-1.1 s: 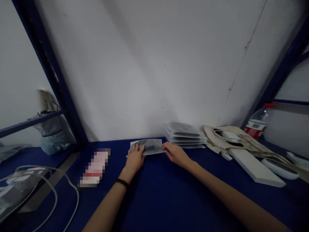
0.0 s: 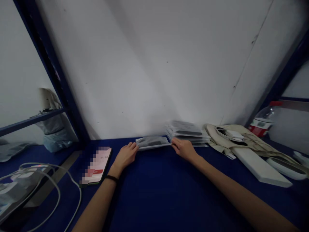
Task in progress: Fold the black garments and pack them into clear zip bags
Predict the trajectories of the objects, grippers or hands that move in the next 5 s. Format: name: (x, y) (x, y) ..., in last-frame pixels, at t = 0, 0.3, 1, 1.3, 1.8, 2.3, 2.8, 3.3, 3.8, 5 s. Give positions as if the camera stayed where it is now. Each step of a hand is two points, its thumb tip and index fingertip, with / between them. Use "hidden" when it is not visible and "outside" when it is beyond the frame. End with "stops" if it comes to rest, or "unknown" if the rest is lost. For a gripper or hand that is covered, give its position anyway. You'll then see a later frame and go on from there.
black garment: hidden hidden (153, 146) (149, 148) (151, 152) (158, 170) (163, 169) (155, 167) (145, 172) (162, 160)
left hand: (137, 150)/(137, 151) (136, 150)/(138, 149) (144, 151)/(149, 140) (143, 152)/(149, 141) (142, 156)/(149, 146) (145, 157)/(146, 147) (159, 154)/(157, 161) (148, 157)/(150, 155) (130, 163)/(126, 159) (126, 142)/(129, 147)
right hand: (172, 145)/(171, 146) (172, 145)/(171, 147) (160, 159)/(152, 157) (149, 151)/(146, 142) (157, 157)/(148, 152) (171, 170)/(166, 177) (172, 160)/(174, 160) (160, 163)/(156, 162) (161, 169)/(155, 172) (188, 147)/(191, 149)

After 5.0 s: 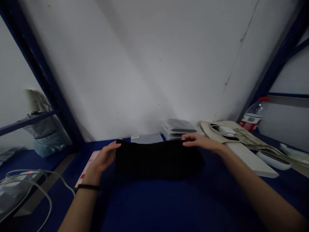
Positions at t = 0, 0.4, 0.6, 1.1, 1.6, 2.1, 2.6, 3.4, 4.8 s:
black garment: (157, 160) (162, 191) (162, 191) (162, 191) (162, 191) (162, 191) (162, 191) (162, 191) (161, 177)
clear zip bag with dark garment inside: (180, 124) (180, 124) (180, 124) (180, 124) (173, 127) (167, 128) (178, 124) (158, 136) (182, 123)
left hand: (121, 144)/(124, 148) (145, 169)/(143, 173) (144, 165)/(143, 167) (144, 161)/(144, 151) (144, 161)/(142, 151) (144, 162)/(143, 151) (141, 158)/(143, 152) (138, 149)/(140, 138) (114, 181)/(112, 178)
right hand: (183, 145)/(186, 148) (186, 169)/(183, 172) (179, 160)/(176, 161) (192, 134)/(188, 127) (185, 130)/(181, 127) (180, 129)/(175, 127) (188, 127)/(183, 123) (176, 135)/(168, 131) (210, 171)/(206, 172)

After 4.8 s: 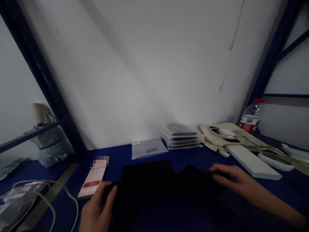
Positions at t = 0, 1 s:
black garment: (162, 182) (152, 178)
left hand: (116, 188)/(114, 186) (178, 179)/(172, 164)
right hand: (211, 176)/(207, 177) (181, 153)/(183, 153)

